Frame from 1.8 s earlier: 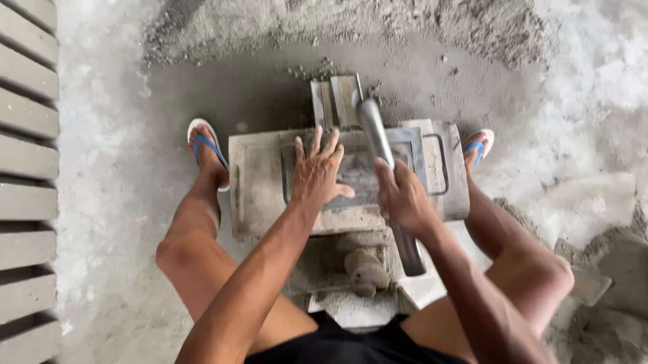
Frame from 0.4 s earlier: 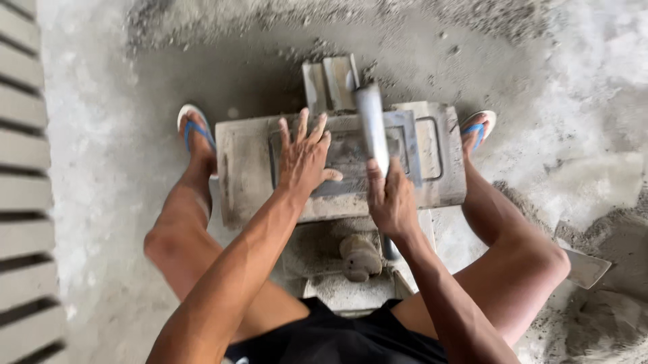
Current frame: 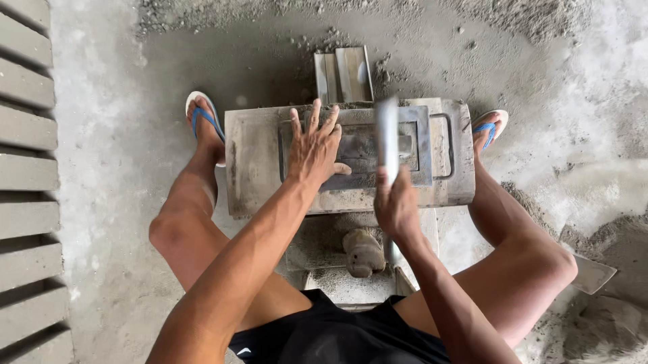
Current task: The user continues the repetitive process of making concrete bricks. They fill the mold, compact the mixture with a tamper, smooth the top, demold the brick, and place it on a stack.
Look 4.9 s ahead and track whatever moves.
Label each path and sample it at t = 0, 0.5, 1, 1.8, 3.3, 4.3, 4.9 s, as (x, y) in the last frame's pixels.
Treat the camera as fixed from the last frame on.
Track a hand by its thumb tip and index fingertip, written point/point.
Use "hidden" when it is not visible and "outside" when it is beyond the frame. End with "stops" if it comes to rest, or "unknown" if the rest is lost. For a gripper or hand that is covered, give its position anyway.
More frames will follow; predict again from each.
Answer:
steel pipe: (389, 174) (476, 168) (455, 139) (453, 157) stops
metal brick mold with handles: (362, 149) (368, 155) (368, 143) (387, 274) (360, 240) stops
metal mold lid with raised grip: (362, 149) (370, 141) (370, 141) (388, 278) (391, 280) (254, 157) (262, 169)
left hand: (352, 181)/(339, 137) (292, 128)/(281, 134) (290, 122)/(289, 137) (304, 242)/(305, 259) (402, 288)/(398, 279) (275, 161)/(248, 158) (318, 241)/(341, 254)
right hand: (386, 174)/(382, 190) (467, 152)/(469, 176) (461, 141)/(469, 131) (474, 237)/(462, 248) (446, 304)/(457, 277) (291, 154)/(280, 135) (440, 252)/(428, 259)

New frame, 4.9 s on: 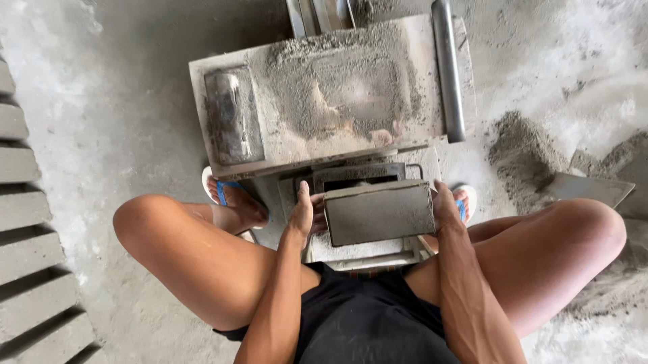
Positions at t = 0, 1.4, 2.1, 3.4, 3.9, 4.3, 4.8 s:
fresh concrete brick: (379, 213) hidden hidden outside outside outside outside

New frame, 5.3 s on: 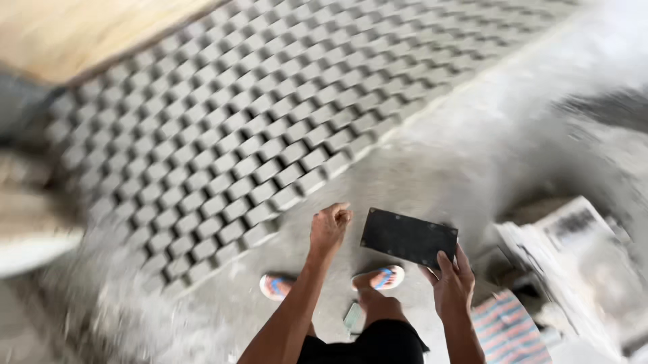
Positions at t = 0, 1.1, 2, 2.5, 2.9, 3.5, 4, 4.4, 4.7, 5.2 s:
metal brick mold with handles: hidden hidden (524, 301) (524, 301) (524, 301) (519, 301) (600, 291) (595, 287) (595, 287) hidden
black rectangular base plate: (409, 239) outside (611, 277) (609, 282) (608, 284) (608, 284) (608, 284) (608, 284) hidden hidden
flat metal scraper: hidden (610, 228) (610, 228) (610, 228) (610, 228) (610, 228) (610, 228) (610, 228) (610, 228) (634, 216)
flat metal scraper: hidden (622, 244) (622, 244) (622, 244) (622, 244) (622, 244) (622, 244) (622, 244) (622, 244) outside
left hand: (344, 220)/(351, 210) outside (617, 267)/(611, 252) (608, 268)/(605, 256) (550, 296)/(554, 299) (508, 266)/(501, 264) (596, 244)/(583, 249) (613, 226)/(604, 225) (609, 218)/(601, 217) (630, 212)/(623, 210)
right hand: (440, 257)/(450, 243) outside (642, 300)/outside (636, 310)/(644, 309) (605, 335)/(605, 326) (556, 339)/(549, 341) outside outside outside outside

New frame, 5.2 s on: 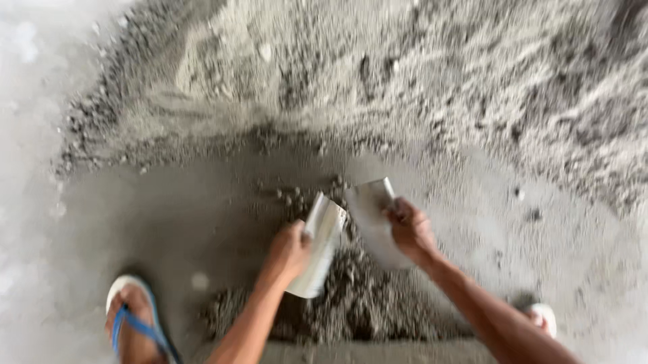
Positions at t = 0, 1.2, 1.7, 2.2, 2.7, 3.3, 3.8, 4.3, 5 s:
flat metal scraper: (318, 246) (396, 76) (393, 108) (229, 63) (286, 157) (283, 115) (322, 180) (65, 186) (174, 158)
flat metal scraper: (380, 222) (514, 86) (467, 105) (337, 48) (374, 141) (493, 161) (368, 158) (340, 132) (300, 135)
left hand: (308, 242)/(304, 236) (391, 83)/(381, 90) (380, 113)/(377, 125) (222, 75)/(227, 86) (267, 175)/(269, 174) (284, 127)/(277, 125) (316, 201)/(312, 194) (92, 206)/(87, 207) (185, 168)/(182, 166)
right hand: (385, 218)/(391, 206) (505, 97)/(515, 96) (458, 113)/(476, 101) (312, 64)/(311, 69) (375, 143)/(380, 139) (484, 138)/(489, 138) (361, 171)/(368, 165) (320, 135)/(319, 129) (293, 148)/(295, 141)

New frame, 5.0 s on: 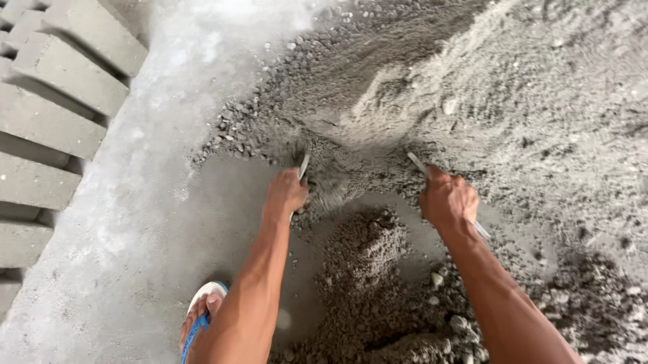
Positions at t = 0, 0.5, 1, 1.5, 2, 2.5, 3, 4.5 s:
flat metal scraper: (302, 177) (404, 213) (431, 205) (457, 292) (401, 296) (412, 313) outside outside
flat metal scraper: (440, 190) (462, 218) outside (531, 310) (545, 354) outside outside outside
left hand: (308, 190)/(302, 185) (421, 238)/(413, 233) (480, 249)/(477, 246) (499, 335)/(500, 334) (440, 348)/(424, 360) outside unknown
right hand: (429, 203)/(432, 196) (470, 232)/(488, 235) outside outside/(601, 359) outside outside unknown

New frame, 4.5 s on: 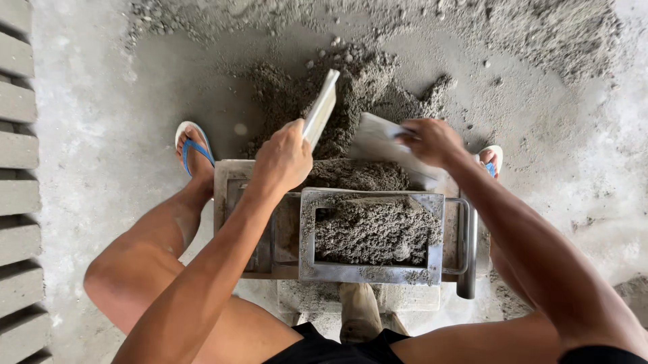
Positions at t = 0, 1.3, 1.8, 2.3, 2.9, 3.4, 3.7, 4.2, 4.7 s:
flat metal scraper: (318, 116) (340, 189) (386, 206) (261, 188) (330, 100) stops
flat metal scraper: (395, 150) (405, 202) (383, 236) (480, 224) (370, 103) stops
wooden hand tamper: hidden hidden hidden (235, 318) (235, 318) (235, 318) (235, 318) (236, 323) (189, 249)
left hand: (304, 151)/(302, 135) (348, 280)/(335, 259) (357, 260)/(387, 248) (266, 210)/(260, 201) (280, 207)/(274, 212) (204, 215)/(203, 221) (157, 290)/(142, 283) (228, 345)/(209, 338) (153, 340)/(129, 286)
right hand: (400, 150)/(399, 146) (431, 287)/(427, 246) (432, 280)/(413, 272) (477, 240)/(478, 248) (473, 232)/(456, 244) (453, 238)/(437, 233) (154, 268)/(153, 268) (165, 332)/(183, 328) (303, 268)/(298, 269)

